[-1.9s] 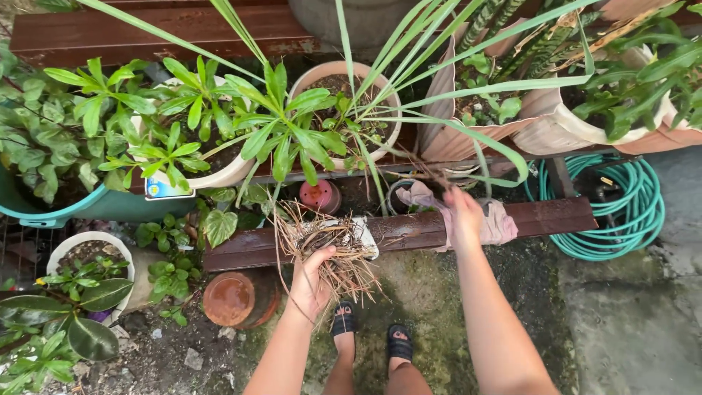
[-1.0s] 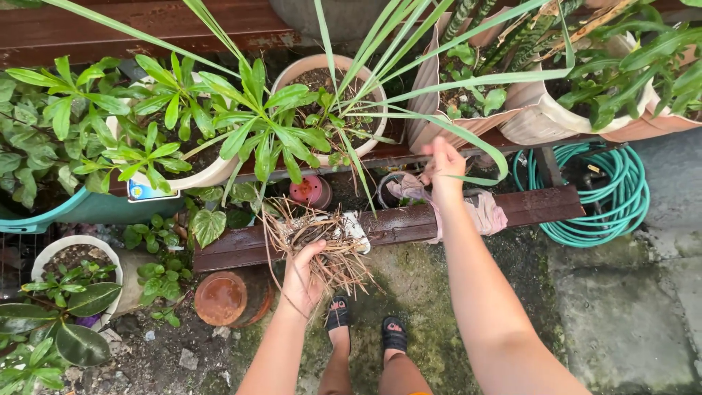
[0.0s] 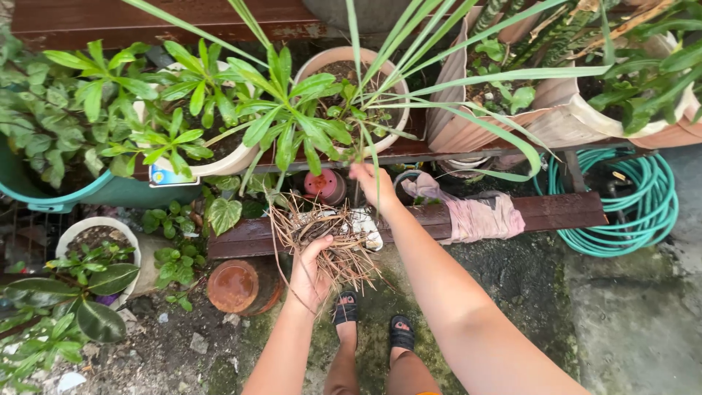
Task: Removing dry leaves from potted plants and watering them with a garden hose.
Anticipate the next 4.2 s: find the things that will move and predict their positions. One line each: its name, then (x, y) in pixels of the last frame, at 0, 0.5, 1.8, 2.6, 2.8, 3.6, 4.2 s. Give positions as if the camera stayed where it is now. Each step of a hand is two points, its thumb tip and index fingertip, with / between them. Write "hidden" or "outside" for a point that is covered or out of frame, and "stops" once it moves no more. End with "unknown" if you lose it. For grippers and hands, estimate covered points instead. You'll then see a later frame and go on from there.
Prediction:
bundle of dry leaves: (322, 238) (322, 243) (311, 233) (278, 224) (280, 224) (336, 238) (289, 259)
left hand: (329, 240)/(327, 229) (329, 243)/(329, 231) (321, 229)/(321, 216) (288, 222)/(290, 215) (288, 222)/(293, 217) (349, 242)/(342, 219) (299, 254)/(302, 242)
right hand: (350, 172)/(355, 171) (398, 203)/(397, 203) (338, 215)/(325, 194) (335, 150)/(343, 145) (346, 148)/(345, 142) (376, 222)/(371, 215) (338, 181)/(334, 171)

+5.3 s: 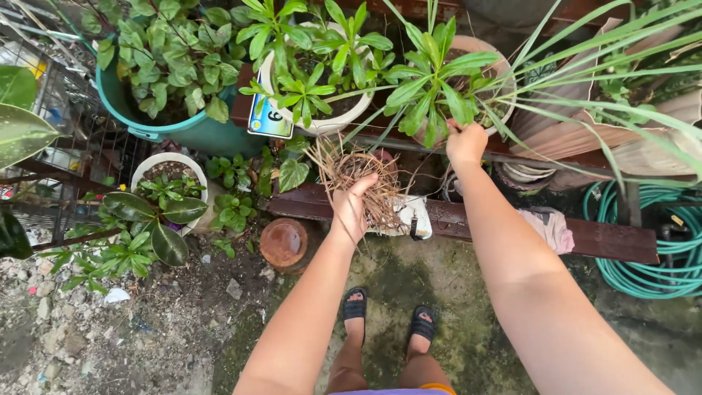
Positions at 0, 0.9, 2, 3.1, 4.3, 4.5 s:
bundle of dry leaves: (358, 183) (433, 132) (548, 14) outside outside outside
left hand: (376, 177)/(356, 180) (457, 134)/(426, 97) outside outside outside outside

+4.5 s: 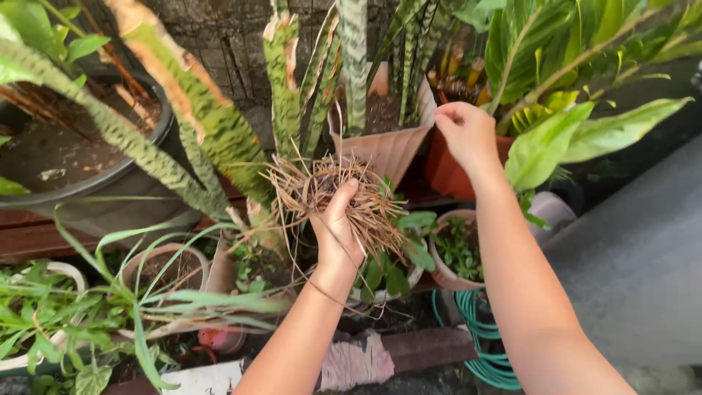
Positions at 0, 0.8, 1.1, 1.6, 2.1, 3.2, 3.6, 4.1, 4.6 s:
bundle of dry leaves: (335, 201) (320, 194) (317, 196) (315, 193) (314, 211) (549, 219) (481, 210) (453, 234) (397, 317)
left hand: (353, 182)/(346, 172) (332, 178)/(316, 171) (330, 180)/(323, 173) (330, 175)/(328, 169) (326, 193)/(333, 184) (576, 201)/(569, 181) (504, 197)/(478, 173) (462, 217)/(451, 209) (413, 309)/(385, 295)
right hand: (440, 116)/(440, 112) (362, 134)/(358, 123) (373, 107)/(370, 100) (363, 48)/(372, 24) (355, 132)/(374, 85) (654, 255)/(634, 235) (477, 296)/(466, 230) (486, 303)/(479, 301) (477, 287)/(468, 280)

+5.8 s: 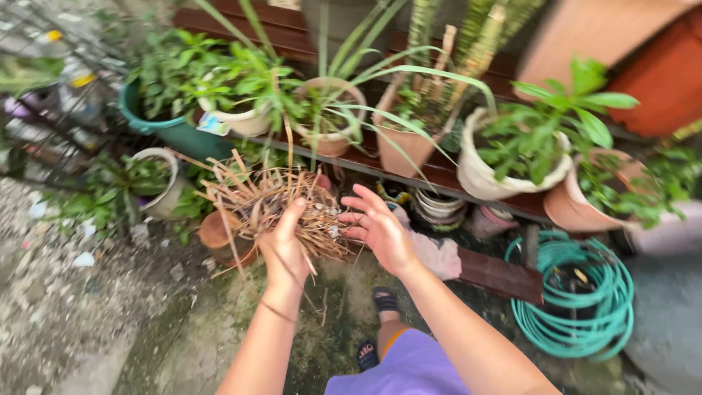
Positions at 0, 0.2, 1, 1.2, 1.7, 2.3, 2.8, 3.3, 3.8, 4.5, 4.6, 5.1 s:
bundle of dry leaves: (280, 211) (252, 215) (203, 148) (209, 137) (200, 131) (217, 138) (220, 132) (232, 135) (255, 126) (250, 125) (252, 127) (234, 133)
left hand: (298, 201)/(287, 187) (270, 206)/(258, 194) (213, 137)/(214, 139) (219, 128)/(228, 130) (210, 128)/(217, 126) (221, 131)/(228, 133) (228, 127)/(236, 126) (241, 126)/(248, 123) (261, 118)/(267, 117) (257, 114)/(260, 112) (258, 115)/(257, 111) (243, 121)/(246, 122)
right hand: (371, 210)/(355, 187) (325, 214)/(316, 206) (303, 182)/(303, 174) (292, 155)/(296, 143) (315, 125)/(326, 126) (306, 129)/(307, 130) (308, 132)/(309, 133) (294, 138)/(293, 139) (353, 117)/(360, 112) (338, 112)/(337, 113) (343, 126)/(344, 126) (385, 218)/(386, 213)

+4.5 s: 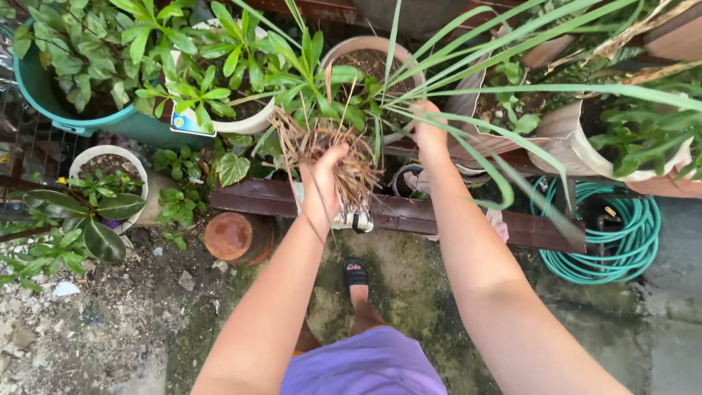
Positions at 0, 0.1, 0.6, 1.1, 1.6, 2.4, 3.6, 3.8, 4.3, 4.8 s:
bundle of dry leaves: (329, 157) (332, 160) (306, 170) (309, 167) (314, 162) (318, 142) (319, 100) (320, 86) (311, 102) (244, 135)
left hand: (343, 146)/(332, 132) (345, 147)/(329, 131) (323, 156)/(313, 147) (321, 152)/(308, 136) (324, 147)/(319, 134) (330, 128)/(315, 123) (330, 87)/(335, 79) (339, 74)/(349, 63) (341, 95)/(341, 68) (281, 140)/(276, 119)
right hand: (414, 106)/(411, 106) (425, 127)/(425, 125) (466, 221)/(468, 216) (373, 167)/(366, 188) (364, 133)/(369, 128) (376, 96)/(383, 90) (424, 13)/(422, 23) outside (445, 65)/(418, 77) (320, 116)/(278, 129)

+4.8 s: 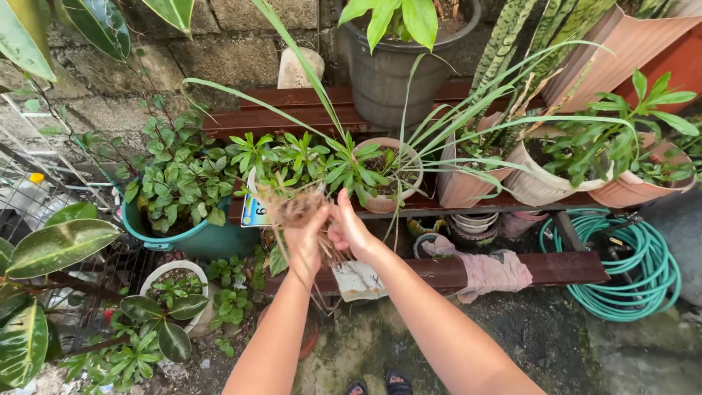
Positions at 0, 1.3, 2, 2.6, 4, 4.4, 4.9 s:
bundle of dry leaves: (298, 214) (199, 282) (254, 235) (258, 215) (308, 189) (288, 183) (226, 221)
left hand: (324, 209)/(317, 202) (229, 273)/(225, 266) (271, 224)/(261, 219) (277, 213)/(261, 202) (323, 193)/(316, 181) (299, 181)/(264, 161) (249, 217)/(237, 197)
right hand: (345, 191)/(317, 211) (224, 275)/(225, 262) (331, 206)/(330, 205) (338, 203)/(336, 202) (339, 190)/(337, 194) (318, 182)/(314, 189) (238, 257)/(231, 192)

